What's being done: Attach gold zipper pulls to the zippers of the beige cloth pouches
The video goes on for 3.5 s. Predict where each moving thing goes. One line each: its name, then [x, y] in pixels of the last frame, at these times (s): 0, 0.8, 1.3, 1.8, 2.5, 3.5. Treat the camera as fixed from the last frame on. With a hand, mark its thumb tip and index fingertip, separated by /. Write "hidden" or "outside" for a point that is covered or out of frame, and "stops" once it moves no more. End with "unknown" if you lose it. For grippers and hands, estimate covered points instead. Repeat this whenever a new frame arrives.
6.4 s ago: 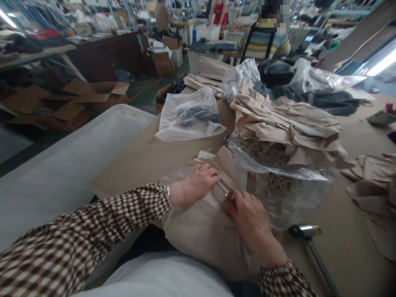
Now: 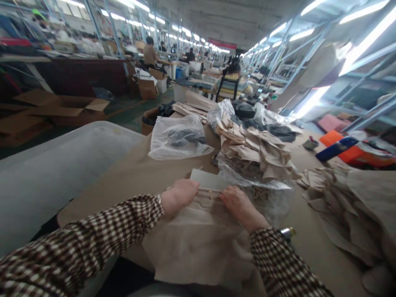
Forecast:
beige zippered cloth pouch: [201, 239] [220, 213] stops
beige zippered cloth pouch: hidden [270, 145] [276, 139] [233, 195] [224, 222] [236, 292]
left hand: [196, 191]/[194, 193] [200, 208]/[213, 204] [210, 199]/[218, 199] [239, 180]/[238, 191] [225, 204]/[219, 205] [210, 252]/[211, 262]
right hand: [222, 197]/[223, 200] [273, 145]/[275, 145] [300, 124]/[292, 128] [237, 196]/[229, 200] unknown

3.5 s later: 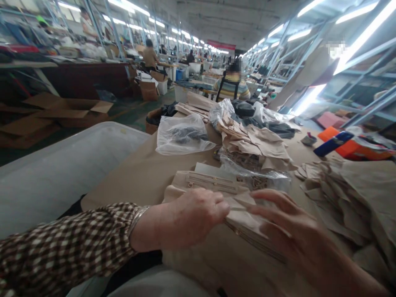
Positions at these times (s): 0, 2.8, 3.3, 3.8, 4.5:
beige zippered cloth pouch: [238, 243] [295, 178] [288, 192] [276, 207] [233, 259]
left hand: [216, 218]/[218, 225] [246, 176]/[245, 161] [245, 184]/[241, 186] [262, 176]/[259, 185] [199, 220]/[196, 235]
right hand: [253, 222]/[241, 208] [279, 185]/[294, 167] unknown

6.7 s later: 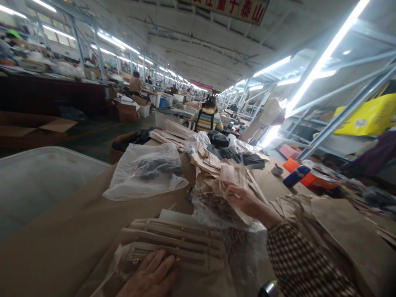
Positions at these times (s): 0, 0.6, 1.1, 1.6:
beige zippered cloth pouch: [238, 188] [237, 194] [237, 206] [217, 241]
right hand: [229, 195]/[226, 197] [240, 191]/[243, 188] [243, 185]/[244, 185] [223, 252]/[207, 240]

